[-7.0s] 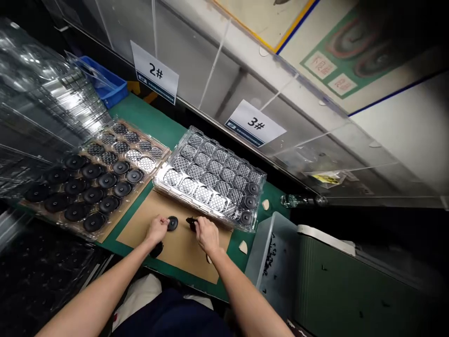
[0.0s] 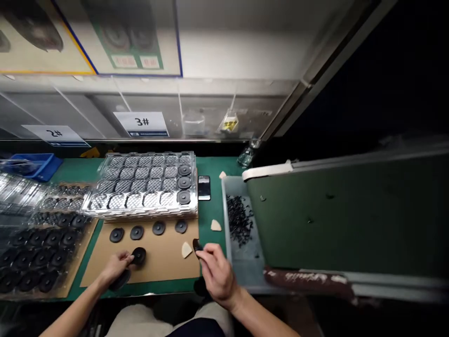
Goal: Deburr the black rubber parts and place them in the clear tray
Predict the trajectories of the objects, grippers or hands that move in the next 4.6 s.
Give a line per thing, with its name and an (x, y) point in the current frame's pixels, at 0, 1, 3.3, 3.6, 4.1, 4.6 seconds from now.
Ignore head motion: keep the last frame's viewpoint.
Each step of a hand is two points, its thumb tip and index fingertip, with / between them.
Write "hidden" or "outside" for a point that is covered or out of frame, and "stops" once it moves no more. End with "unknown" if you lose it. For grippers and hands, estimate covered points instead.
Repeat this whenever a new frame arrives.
black rubber disc: (120, 279) (107, 270) outside outside (129, 322) (126, 269)
black rubber disc: (201, 286) (179, 244) stops
black rubber disc: (197, 246) (155, 250) stops
left hand: (136, 249)/(133, 258) (127, 256)/(124, 259) (103, 327)/(113, 320) outside/(128, 336) outside/(122, 313) (118, 277)/(124, 262)
right hand: (206, 261)/(196, 250) outside unknown

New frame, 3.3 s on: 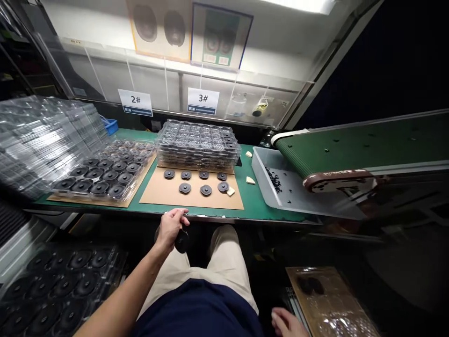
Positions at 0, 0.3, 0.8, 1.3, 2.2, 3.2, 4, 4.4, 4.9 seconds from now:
black rubber disc: (182, 241) (199, 252) (198, 215) (185, 190) (203, 202) (205, 208) (208, 211) (210, 215) (208, 217)
cream wedge-shaped sponge: (231, 192) (231, 192) (231, 192) (231, 192) (238, 197) (214, 212) (216, 216) (215, 216) (210, 216)
left hand: (186, 207)/(188, 212) (202, 214)/(205, 220) (195, 214)/(197, 206) (187, 187)/(184, 187) (201, 201)/(200, 195) (199, 204)/(200, 198) (202, 206)/(204, 200) (204, 205)/(208, 202) (202, 206)/(207, 203)

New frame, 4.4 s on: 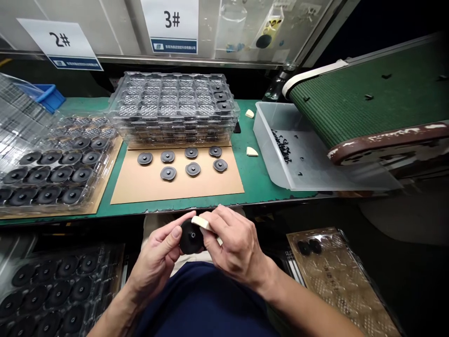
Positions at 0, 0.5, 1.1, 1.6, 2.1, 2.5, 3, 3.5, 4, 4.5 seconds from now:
black rubber disc: (191, 236) (188, 238) (178, 222) (173, 220) (175, 222) (181, 250) (178, 237) (172, 222) (177, 235) (170, 246)
cream wedge-shaped sponge: (203, 224) (196, 226) (195, 229) (191, 229) (193, 223) (179, 245) (185, 225) (179, 224) (180, 217) (204, 211)
left hand: (180, 224)/(190, 210) (177, 224)/(188, 211) (171, 218)/(177, 204) (166, 220)/(170, 203) (166, 220)/(172, 206) (175, 227)/(188, 226) (168, 229)/(178, 216) (174, 238)/(165, 209) (163, 233)/(174, 214) (179, 240)/(181, 230)
right hand: (207, 230)/(203, 232) (202, 234)/(195, 231) (197, 227)/(200, 237) (192, 226)/(195, 237) (191, 226)/(194, 234) (189, 239)/(179, 238) (188, 229)/(184, 233) (178, 229)/(187, 240) (187, 218)/(176, 212) (200, 214)/(203, 219)

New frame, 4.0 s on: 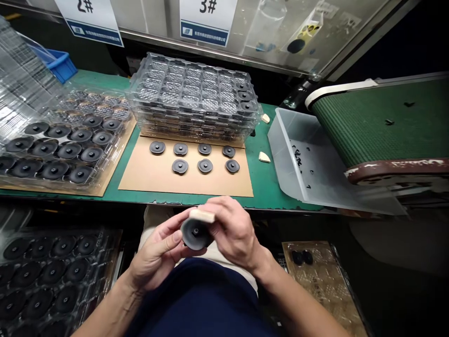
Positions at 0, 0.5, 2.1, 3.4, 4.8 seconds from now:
black rubber disc: (157, 147) (157, 147) (157, 147) (189, 236) (185, 234)
black rubber disc: (196, 232) (184, 242) outside hidden hidden
cream wedge-shaped sponge: (202, 215) (220, 211) (175, 230) (204, 236) (221, 223)
left hand: (183, 229)/(192, 210) (195, 237)/(195, 226) outside (194, 251)/(192, 216) (195, 250)/(185, 213)
right hand: (211, 218)/(200, 210) (218, 214)/(218, 219) (169, 239)/(175, 232) (204, 235)/(200, 242) (225, 229)/(224, 236)

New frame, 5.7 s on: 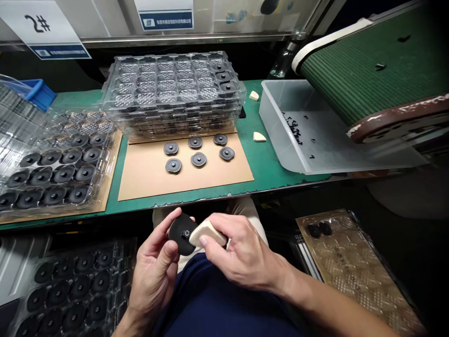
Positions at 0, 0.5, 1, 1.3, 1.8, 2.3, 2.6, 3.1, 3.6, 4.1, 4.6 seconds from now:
black rubber disc: (183, 234) (184, 236) (190, 254) (187, 250) (183, 258) (179, 250) (172, 226) (174, 263) (154, 229) (164, 245) (170, 234)
cream wedge-shaped sponge: (206, 234) (207, 239) (194, 236) (195, 235) (185, 246) (188, 235) (193, 223) (173, 255) (180, 233) (178, 232) (185, 225)
left hand: (176, 237)/(174, 211) (168, 228)/(178, 213) (183, 230)/(199, 222) (183, 229)/(201, 226) (181, 226)/(202, 232) (177, 230)/(193, 228) (167, 227)/(169, 206) (171, 231)/(187, 228) (166, 240)/(149, 210) (158, 234)/(173, 220) (165, 233)/(171, 211)
right hand: (206, 235)/(214, 245) (208, 238)/(218, 247) (203, 240)/(200, 239) (203, 241)/(198, 239) (192, 250)/(184, 242) (195, 235)/(189, 235) (191, 223)/(200, 234) (184, 250)/(176, 247) (179, 236)/(191, 245) (183, 238)/(189, 242) (187, 233)/(194, 237)

